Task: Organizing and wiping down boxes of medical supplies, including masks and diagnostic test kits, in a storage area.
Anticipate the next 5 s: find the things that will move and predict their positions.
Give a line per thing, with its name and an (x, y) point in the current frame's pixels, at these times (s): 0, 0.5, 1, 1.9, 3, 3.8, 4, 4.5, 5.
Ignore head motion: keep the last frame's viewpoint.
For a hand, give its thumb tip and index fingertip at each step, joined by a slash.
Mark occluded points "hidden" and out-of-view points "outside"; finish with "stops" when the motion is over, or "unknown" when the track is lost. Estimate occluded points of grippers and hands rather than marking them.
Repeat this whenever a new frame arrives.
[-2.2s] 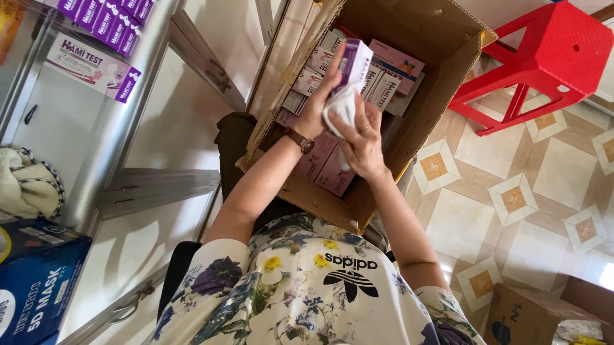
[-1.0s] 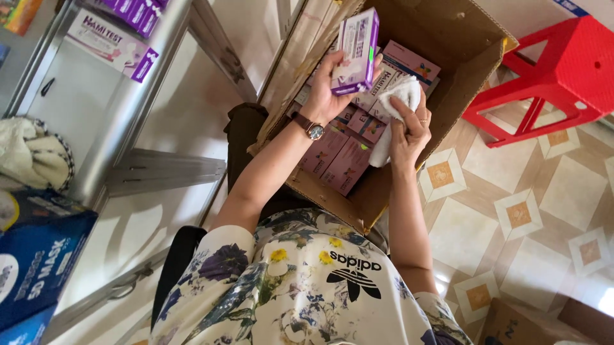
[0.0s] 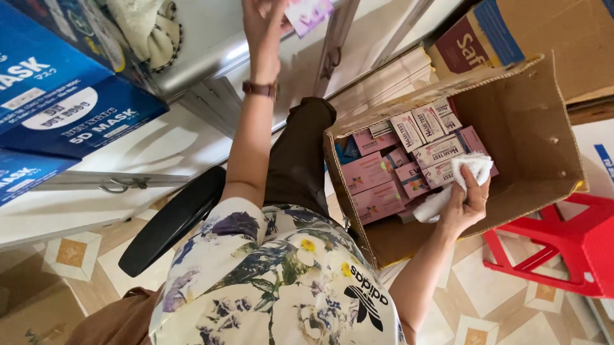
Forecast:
white wiping cloth: (466, 174) (465, 177) (473, 179) (523, 226) (506, 179) (482, 179) (492, 194) (460, 150) (460, 162)
purple and white Hami Test box: (307, 11) outside outside stops
purple and white Hami Test box: (407, 131) (407, 131) (407, 131) (407, 131) (434, 143) (576, 180) (564, 169) (550, 136) (569, 133)
right hand: (458, 185)/(465, 168) (458, 187)/(466, 171) (467, 188)/(473, 173) (512, 229)/(529, 222) (498, 192)/(512, 178) (470, 203)/(477, 184) (487, 209)/(504, 191) (440, 166)/(459, 150) (447, 179)/(454, 164)

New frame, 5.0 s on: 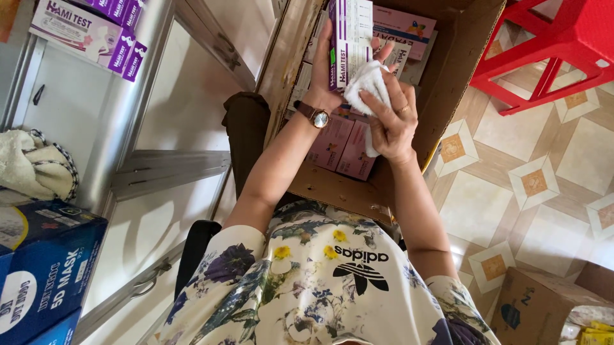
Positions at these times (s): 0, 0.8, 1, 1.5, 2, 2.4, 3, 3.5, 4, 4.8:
white wiping cloth: (367, 86) (417, 71) (412, 76) (383, 61) (360, 94) (405, 59) (374, 83) (410, 73) stops
purple and white Hami Test box: (350, 43) (386, 78) (379, 75) (370, 64) (359, 50) (380, 95) (354, 49) (355, 45) (340, 16) (106, 42)
left hand: (323, 24)/(371, 28) (379, 78)/(377, 45) (372, 82)/(370, 44) (350, 61)/(381, 56) (332, 50)/(359, 33) (381, 82)/(387, 46) (330, 38)/(366, 40) (329, 29)/(371, 23) (320, 22)/(343, 24) (80, 28)/(93, 36)
right hand: (370, 109)/(360, 94) (402, 88)/(416, 66) (406, 89)/(419, 70) (365, 97)/(376, 71) (370, 118)/(350, 100) (399, 86)/(402, 59) (380, 104)/(364, 92) (413, 92)/(411, 71) (415, 89)/(415, 68) (414, 87)/(412, 63)

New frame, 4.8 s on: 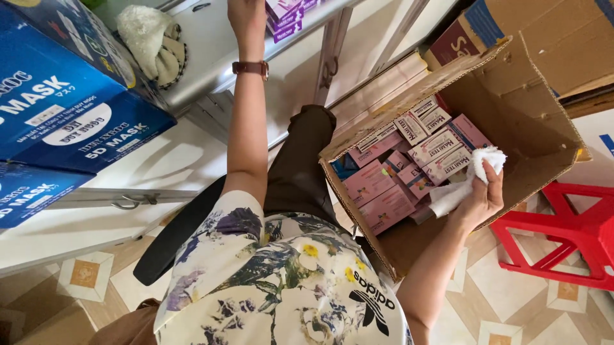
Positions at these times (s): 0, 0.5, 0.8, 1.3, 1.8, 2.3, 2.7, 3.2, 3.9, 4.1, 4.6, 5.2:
white wiping cloth: (480, 169) (480, 173) (498, 175) (525, 195) (527, 204) (520, 194) (507, 184) (505, 169) (502, 219) (487, 212) (464, 192) (516, 201)
purple and white Hami Test box: (282, 8) outside stops
purple and white Hami Test box: (376, 138) (376, 138) (376, 138) (376, 138) (376, 138) (404, 132) (500, 151) (584, 164) outside outside (587, 189) (607, 185)
left hand: outside outside (347, 28)/(339, 19) (411, 133)/(410, 129) (382, 151)/(390, 121) (371, 146)/(382, 124) (434, 163)/(446, 129) (469, 159)/(477, 159) (502, 202)/(513, 201) (505, 180)/(508, 182) (454, 143)/(467, 177) (458, 192)/(481, 156)
right hand: (474, 180)/(484, 161) (474, 184)/(483, 166) (488, 184)/(500, 171) (516, 204)/(530, 193) (519, 212)/(532, 202) (511, 204)/(523, 193) (497, 195)/(512, 184) (476, 175)/(497, 160) (471, 218)/(507, 220) (455, 214)/(493, 210) (439, 210)/(458, 192) (498, 208)/(522, 202)

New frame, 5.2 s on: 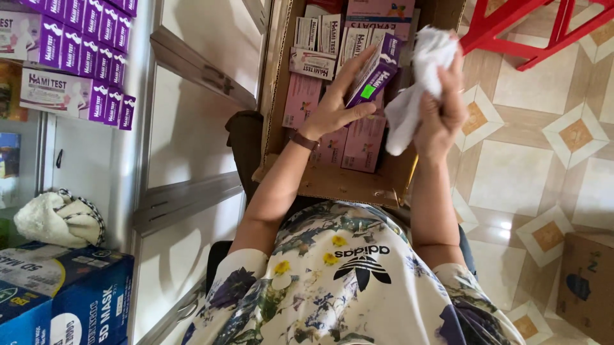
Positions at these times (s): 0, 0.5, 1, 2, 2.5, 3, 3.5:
white wiping cloth: (425, 72) (406, 57) (365, 52) (341, 72) (364, 59) (375, 37) (372, 43)
purple and white Hami Test box: (375, 71) (371, 86) (342, 79) (292, 51) (272, 67) (213, 75) (100, 139)
left hand: (372, 108)/(371, 51) (368, 111)/(377, 64) (335, 68)/(356, 56) (287, 27)/(326, 22) (277, 28)/(303, 29) (212, 48)/(210, 28) (108, 114)/(87, 113)
right hand: (419, 90)/(426, 71) (418, 68)/(410, 45) (355, 83)/(377, 41) (345, 90)/(327, 78) (372, 57)/(370, 44) (377, 45)/(367, 24) (373, 42)/(364, 28)

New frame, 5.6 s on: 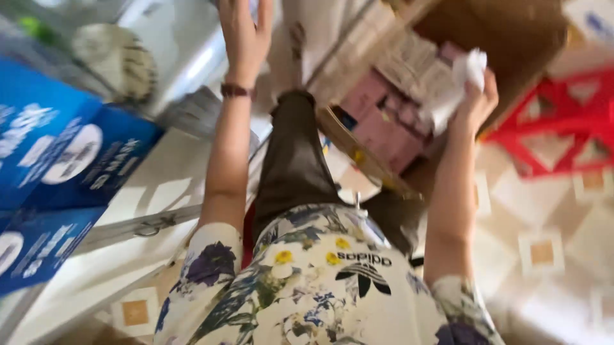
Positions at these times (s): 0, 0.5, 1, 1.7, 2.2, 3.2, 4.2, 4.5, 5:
white wiping cloth: (465, 77) (460, 95) (469, 111) (460, 104) (445, 86) (396, 106) (398, 76) (356, 34) (376, 69)
purple and white Hami Test box: (397, 79) (397, 79) (391, 76) (384, 74) (398, 99) (394, 71) (346, 85) (345, 48) (338, 39)
open brown cardboard carton: (432, 81) (437, 97) (433, 100) (436, 100) (416, 75) stops
right hand: (467, 84)/(471, 66) (482, 87)/(488, 71) (489, 109)/(498, 94) (480, 103)/(489, 89) (444, 103)/(463, 76) (391, 126)/(389, 109) (409, 68)/(405, 55) (331, 73)/(348, 37) (368, 91)/(368, 66)

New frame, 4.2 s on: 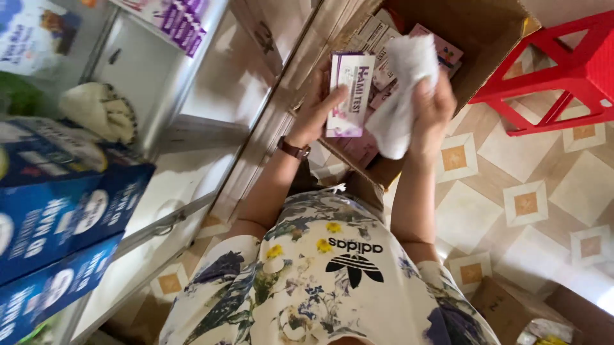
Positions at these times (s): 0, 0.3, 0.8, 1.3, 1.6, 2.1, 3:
white wiping cloth: (405, 88) (358, 51) (381, 83) (362, 78) (377, 86) (382, 106) (391, 112)
purple and white Hami Test box: (349, 95) (343, 56) (335, 48) (319, 41) (320, 44) (236, 21) (214, 23)
left hand: (341, 91)/(337, 56) (322, 65)/(348, 49) (306, 35)/(340, 27) (288, 29)/(326, 18) (285, 32)/(324, 13) (225, 32)/(231, 35) (205, 67)/(186, 64)
right hand: (416, 81)/(411, 66) (335, 92)/(349, 56) (375, 104)/(373, 83) (363, 96)/(351, 87) (378, 94)/(378, 77) (381, 101)/(381, 91) (411, 90)/(410, 84)

